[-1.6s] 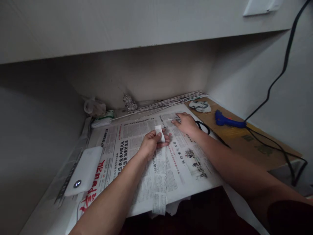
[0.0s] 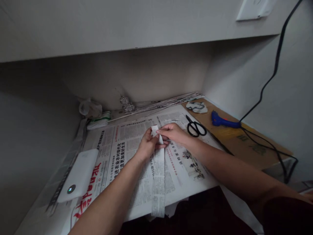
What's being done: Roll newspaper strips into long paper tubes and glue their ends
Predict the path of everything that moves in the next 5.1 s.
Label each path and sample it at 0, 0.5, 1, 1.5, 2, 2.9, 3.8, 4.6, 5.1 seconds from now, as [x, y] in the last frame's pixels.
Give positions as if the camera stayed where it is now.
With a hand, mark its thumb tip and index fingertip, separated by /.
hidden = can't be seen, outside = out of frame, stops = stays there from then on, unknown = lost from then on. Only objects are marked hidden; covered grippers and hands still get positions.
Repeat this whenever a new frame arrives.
left hand: [163, 134]/[160, 129] [162, 135]/[159, 130] [162, 134]/[159, 129] [162, 134]/[159, 128] [164, 136]/[161, 130] [164, 137]/[161, 130] [164, 139]/[159, 131] [163, 141]/[159, 125] [167, 141]/[166, 136]
right hand: [156, 132]/[159, 134] [187, 106]/[190, 104] unknown

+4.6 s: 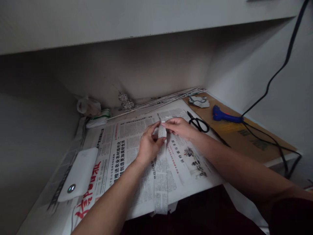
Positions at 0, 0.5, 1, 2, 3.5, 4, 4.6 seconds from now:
left hand: [164, 139]/[160, 122] [168, 139]/[166, 133] [168, 135]/[166, 136] [166, 135]/[167, 136] [167, 135]/[170, 138] stops
right hand: [162, 124]/[164, 127] [161, 126]/[164, 129] [160, 127]/[165, 132] [160, 129]/[162, 131] [159, 129]/[163, 132] [158, 130]/[164, 132] [159, 132]/[163, 133]

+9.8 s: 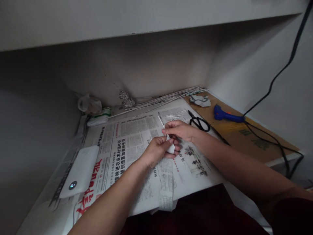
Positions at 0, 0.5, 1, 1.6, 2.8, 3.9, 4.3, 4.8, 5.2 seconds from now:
left hand: [175, 139]/[179, 143] [175, 139]/[178, 144] [177, 143]/[180, 147] [177, 144]/[181, 150] [174, 139]/[178, 142] [177, 141]/[179, 146] [178, 142]/[181, 148] [178, 143]/[181, 149] [176, 140]/[179, 145]

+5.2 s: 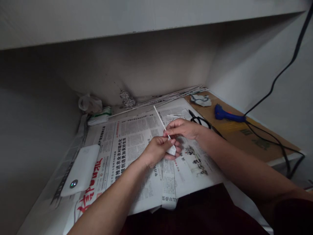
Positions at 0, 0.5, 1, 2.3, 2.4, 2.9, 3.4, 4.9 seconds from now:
newspaper strip: [169, 161] [169, 161] [170, 162] [171, 152] [172, 152] [171, 151] [172, 150] [169, 146]
left hand: [177, 140]/[180, 145] [177, 140]/[180, 145] [177, 141]/[181, 146] [177, 141]/[179, 145] [177, 141]/[179, 145] [177, 141]/[179, 144] [177, 141]/[178, 144] [172, 136]/[173, 138]
right hand: [166, 133]/[165, 136] [165, 133]/[167, 134] [165, 131]/[166, 133] [165, 129]/[168, 131] [165, 128]/[166, 132] [165, 131]/[169, 132] [166, 129]/[167, 131] [169, 116]/[167, 122]

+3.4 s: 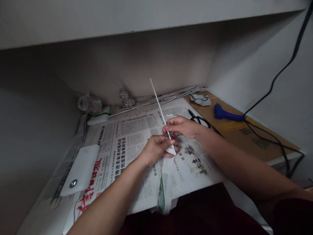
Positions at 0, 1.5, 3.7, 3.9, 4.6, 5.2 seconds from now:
left hand: [176, 141]/[177, 144] [171, 135]/[173, 138] [172, 136]/[174, 139] [173, 137]/[174, 139] [177, 142]/[178, 145] [177, 141]/[176, 143]
right hand: [165, 129]/[166, 131] [168, 115]/[166, 121] [199, 99]/[201, 101] [193, 99]/[197, 99] [165, 123]/[164, 128] [164, 130]/[171, 132]

